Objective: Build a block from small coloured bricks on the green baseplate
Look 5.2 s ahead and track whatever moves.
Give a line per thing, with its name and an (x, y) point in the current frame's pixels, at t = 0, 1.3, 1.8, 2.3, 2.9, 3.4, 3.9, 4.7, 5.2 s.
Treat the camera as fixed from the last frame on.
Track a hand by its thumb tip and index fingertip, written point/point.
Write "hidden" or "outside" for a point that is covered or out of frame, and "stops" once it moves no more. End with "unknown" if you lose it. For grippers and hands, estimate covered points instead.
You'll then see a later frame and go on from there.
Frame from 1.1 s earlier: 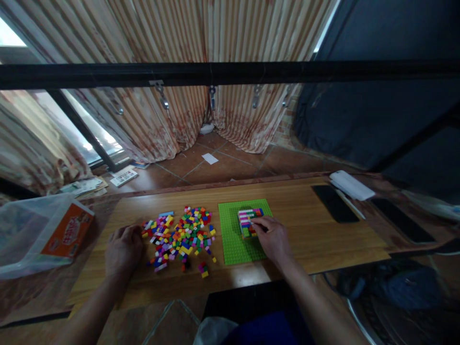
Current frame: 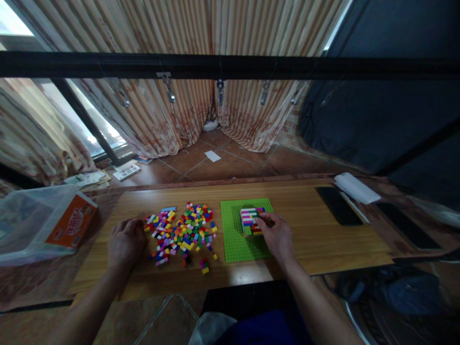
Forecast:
right hand: (257, 218)/(258, 217) (260, 217)/(260, 216) (239, 249)/(234, 247) (216, 260)/(213, 258) (234, 247)/(225, 245) (257, 223)/(250, 219) (255, 223)/(244, 215) (253, 218)/(255, 209) (252, 218)/(254, 210)

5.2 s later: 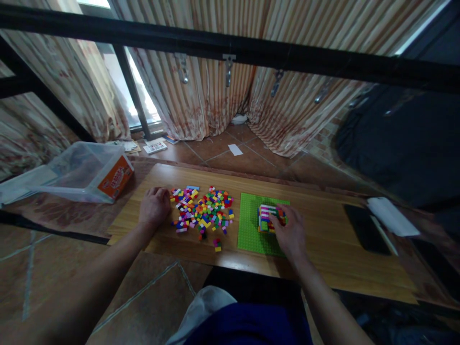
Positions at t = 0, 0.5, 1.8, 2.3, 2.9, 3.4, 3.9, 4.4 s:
right hand: (273, 214)/(275, 207) (214, 254)/(207, 251) (224, 208)/(221, 213) (233, 211)/(230, 214) (284, 223)/(280, 223) (277, 219)/(277, 218) (275, 219)/(276, 219) (277, 222)/(279, 222)

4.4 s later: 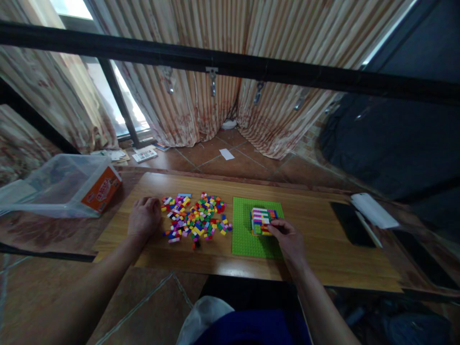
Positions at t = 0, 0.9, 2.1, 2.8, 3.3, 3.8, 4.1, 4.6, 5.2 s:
small green brick: hidden hidden (217, 228) (218, 231) (244, 231) (272, 231) (276, 227) hidden hidden
right hand: (269, 225)/(271, 224) (222, 239)/(216, 239) (216, 231)/(215, 227) (216, 235)/(215, 228) (215, 231)/(211, 228) (271, 234)/(270, 230) (277, 227)/(274, 222) (273, 225)/(270, 221) (273, 224)/(271, 221)

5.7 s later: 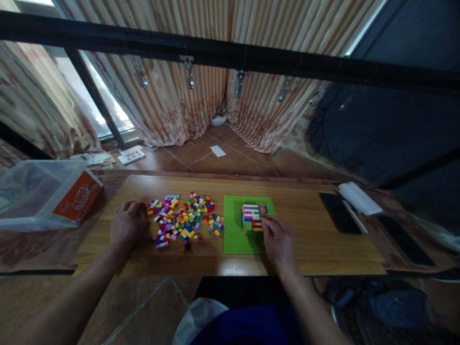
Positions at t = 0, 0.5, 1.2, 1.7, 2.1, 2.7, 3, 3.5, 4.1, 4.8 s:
right hand: (264, 223)/(259, 220) (268, 227)/(263, 219) (224, 255)/(216, 251) (211, 236)/(207, 239) (211, 236)/(205, 240) (206, 230)/(200, 232) (208, 229)/(204, 225) (207, 229)/(203, 227) (214, 234)/(211, 233) (260, 221)/(258, 220)

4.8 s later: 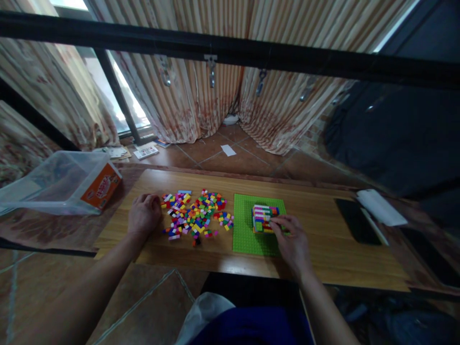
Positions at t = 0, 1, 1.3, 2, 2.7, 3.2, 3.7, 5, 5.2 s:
small pink brick: hidden hidden hidden (216, 234) (219, 234) (223, 234) (225, 233) (225, 222) (247, 228)
right hand: (272, 222)/(269, 221) (274, 221)/(272, 222) (275, 222)/(272, 222) (233, 229)/(231, 225) (222, 235)/(219, 235) (223, 236)/(224, 233) (226, 234)/(225, 230) (228, 228)/(223, 225) (248, 233)/(246, 230)

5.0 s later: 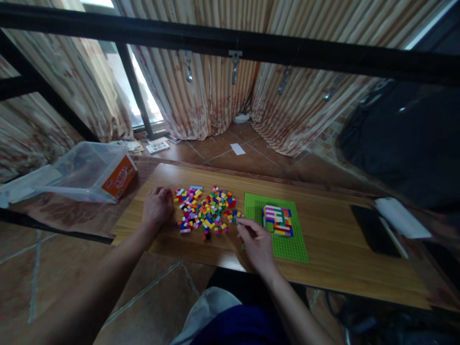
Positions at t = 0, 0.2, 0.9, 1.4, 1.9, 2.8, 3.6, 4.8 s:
small pink brick: (236, 219) (258, 227) hidden hidden hidden hidden hidden hidden
right hand: (239, 225)/(234, 222) (259, 232)/(257, 229) (286, 226)/(282, 224) (281, 223)/(276, 222) (280, 221)/(281, 221) (293, 231)/(288, 230) (235, 227)/(227, 224) (236, 225)/(230, 223)

